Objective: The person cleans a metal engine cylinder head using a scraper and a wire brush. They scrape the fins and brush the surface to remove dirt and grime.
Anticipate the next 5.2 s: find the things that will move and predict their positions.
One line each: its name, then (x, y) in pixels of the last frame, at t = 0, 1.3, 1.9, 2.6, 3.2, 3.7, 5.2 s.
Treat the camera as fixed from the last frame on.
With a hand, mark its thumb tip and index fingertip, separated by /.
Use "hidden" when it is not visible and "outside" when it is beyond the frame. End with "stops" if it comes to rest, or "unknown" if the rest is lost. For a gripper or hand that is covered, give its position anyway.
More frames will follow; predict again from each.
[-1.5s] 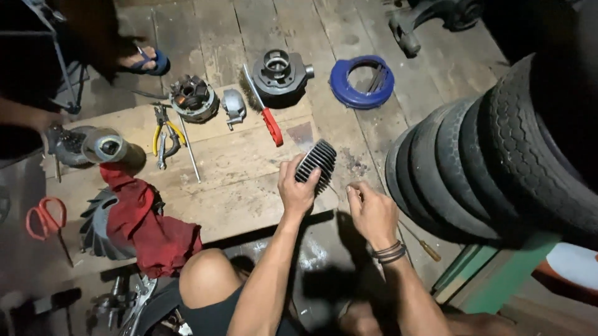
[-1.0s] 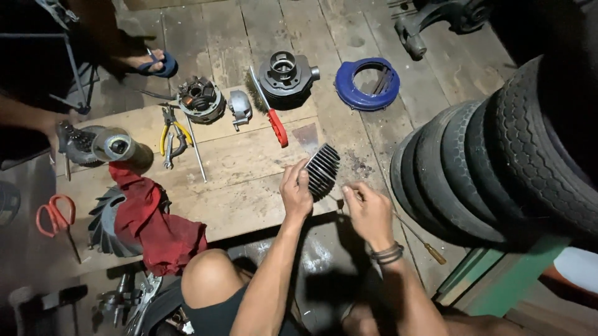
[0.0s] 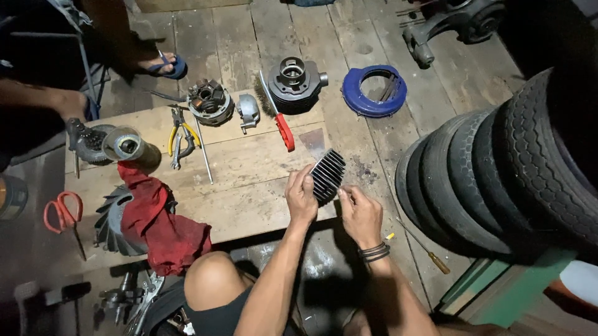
thin metal scraper: (341, 191) (340, 192) (340, 192) (341, 194) (345, 203) (345, 197) (383, 206)
right hand: (343, 193)/(342, 193) (344, 193)/(340, 193) (343, 196)/(341, 193) (343, 197)/(342, 194) (349, 203)/(348, 201) (347, 202)/(348, 200) (388, 204)/(378, 208)

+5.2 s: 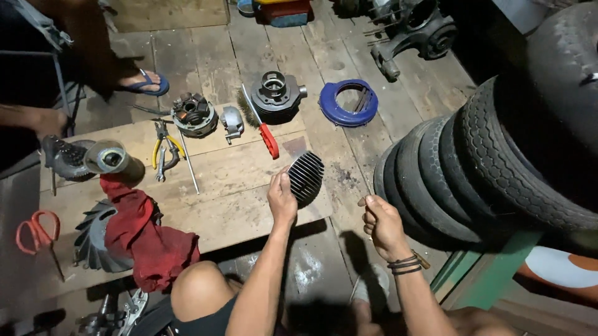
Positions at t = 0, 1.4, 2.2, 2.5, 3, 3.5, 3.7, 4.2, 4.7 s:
finned metal cylinder head: (305, 177) (314, 207) (319, 220) (324, 222) (326, 219) (342, 219) (344, 221) stops
thin metal scraper: (364, 202) (381, 168) (393, 176) (382, 200) (348, 235) (354, 231) (354, 236) (354, 235) (352, 231)
left hand: (283, 173)/(290, 165) (273, 194)/(297, 198) (281, 205)/(309, 201) (282, 206)/(310, 202) (287, 205)/(314, 202) (306, 200)/(333, 201) (309, 201)/(335, 202) (315, 202)/(340, 205) (317, 205)/(334, 209)
right hand: (369, 199)/(360, 203) (381, 170)/(378, 164) (413, 171)/(401, 176) (388, 203)/(379, 199) (350, 239)/(344, 240) (353, 228)/(364, 238) (357, 234)/(366, 246) (351, 229)/(359, 234) (350, 226)/(357, 226)

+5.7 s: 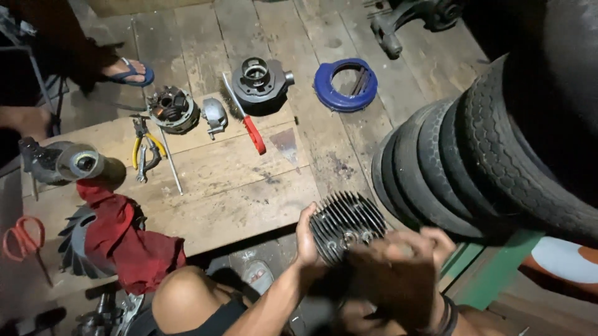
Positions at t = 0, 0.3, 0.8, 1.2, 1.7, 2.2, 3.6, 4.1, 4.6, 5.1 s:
finned metal cylinder head: (347, 227) (356, 228) (370, 191) (369, 192) (358, 194) (352, 193) (356, 194) (362, 195) (355, 196) (347, 195)
thin metal scraper: (356, 250) (358, 241) (391, 203) (379, 202) (358, 218) (349, 197) (360, 207) (368, 192) (362, 209) (352, 209)
left hand: (315, 201)/(343, 208) (324, 201)/(346, 213) (337, 159)/(360, 171) (339, 156)/(360, 173) (320, 163)/(347, 177) (317, 163)/(344, 176) (319, 165)/(345, 179) (315, 160)/(344, 176) (324, 164)/(346, 177) (315, 167)/(339, 177)
right hand: (352, 247)/(352, 248) (359, 236)/(358, 239) (384, 204)/(389, 202) (368, 199)/(376, 193) (353, 217)/(359, 211) (349, 205)/(352, 197) (355, 206)/(367, 211) (367, 189)/(370, 189) (361, 207)/(370, 209) (344, 213)/(354, 213)

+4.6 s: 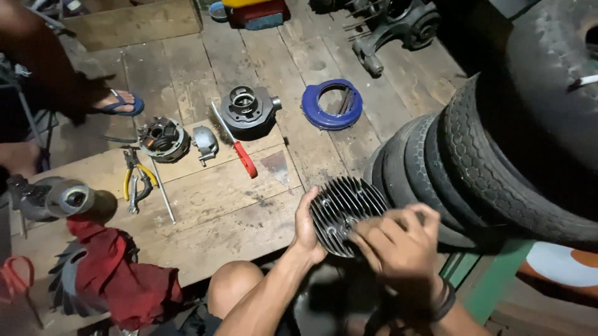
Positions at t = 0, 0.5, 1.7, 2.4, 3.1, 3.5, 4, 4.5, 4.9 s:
finned metal cylinder head: (349, 216) (341, 215) (334, 212) (323, 214) (339, 219) (332, 211) (327, 205) (332, 211) (334, 218)
thin metal scraper: (354, 231) (345, 232) (364, 245) (329, 229) (348, 243) (361, 247) (368, 247) (350, 235) (338, 227)
left hand: (316, 186)/(338, 197) (307, 189)/(332, 197) (303, 189)/(322, 203) (292, 185)/(311, 195) (309, 185)/(328, 198) (299, 183)/(315, 187) (296, 182)/(319, 188) (299, 183)/(319, 191) (302, 187)/(324, 197)
right hand: (353, 230)/(362, 232) (337, 236)/(347, 236) (346, 253)/(367, 247) (325, 231)/(333, 231) (343, 232)/(352, 240) (372, 237)/(378, 254) (368, 242)/(379, 252) (347, 232)/(363, 243) (336, 229)/(344, 231)

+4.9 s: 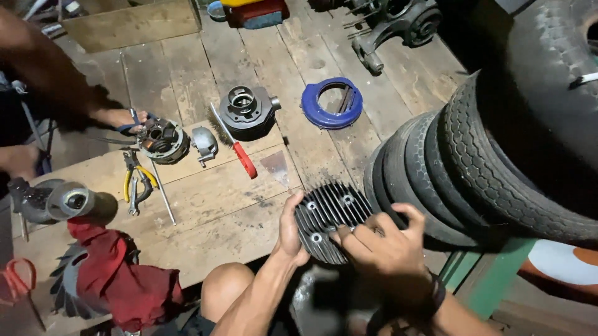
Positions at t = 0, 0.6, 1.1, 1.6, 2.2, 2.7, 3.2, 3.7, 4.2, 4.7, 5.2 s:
finned metal cylinder head: (333, 222) (337, 222) (334, 220) (319, 211) (321, 216) (328, 225) (326, 222) (331, 225) stops
thin metal scraper: (336, 232) (340, 231) (338, 235) (370, 247) (335, 237) (328, 237) (343, 255) (342, 258) (331, 248) (328, 252) (328, 243)
left hand: (300, 190)/(323, 201) (303, 193)/(312, 195) (299, 194)/(307, 190) (281, 189)/(305, 190) (283, 192)/(302, 193) (294, 196)/(311, 201) (291, 193)/(306, 199) (295, 196)/(306, 193) (294, 194)/(320, 202) (290, 198)/(308, 197) (291, 196)/(313, 200)
right hand: (335, 234)/(342, 236) (337, 228)/(353, 241) (334, 231)/(354, 249) (377, 239)/(383, 245) (333, 234)/(343, 236) (327, 235)/(343, 247) (341, 260)/(344, 256) (339, 258)/(345, 257) (329, 249)/(333, 242) (327, 257)/(330, 250) (326, 248)/(329, 240)

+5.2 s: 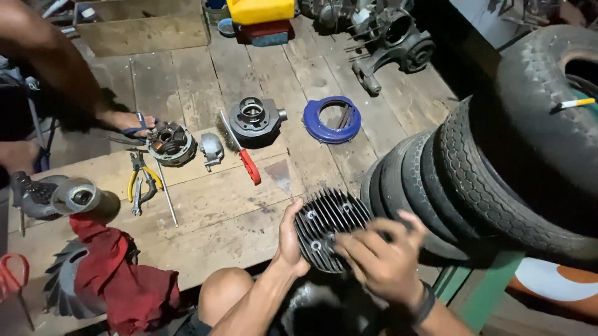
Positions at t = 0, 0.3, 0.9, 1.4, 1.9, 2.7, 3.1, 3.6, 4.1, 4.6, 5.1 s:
finned metal cylinder head: (333, 230) (332, 228) (328, 229) (322, 222) (320, 222) (330, 233) (329, 235) (329, 232) (318, 224) (322, 233) (325, 232)
thin metal scraper: (337, 241) (336, 241) (337, 243) (375, 247) (361, 251) (340, 253) (334, 237) (366, 248) (370, 259) (338, 243) (341, 239)
left hand: (300, 199)/(318, 205) (298, 200)/(306, 205) (294, 199)/(315, 207) (289, 198)/(299, 197) (288, 198)/(308, 198) (292, 200)/(320, 212) (296, 202)/(318, 216) (295, 203)/(315, 207) (281, 200)/(305, 205) (287, 201)/(308, 209) (291, 202)/(308, 209)
right hand: (336, 246)/(338, 238) (332, 247)/(338, 240) (338, 253)/(339, 240) (388, 256)/(380, 252) (367, 254)/(361, 252) (337, 251)/(339, 247) (333, 238)/(334, 233) (368, 258)/(365, 253) (387, 258)/(371, 273) (341, 248)/(341, 245) (343, 245)/(347, 244)

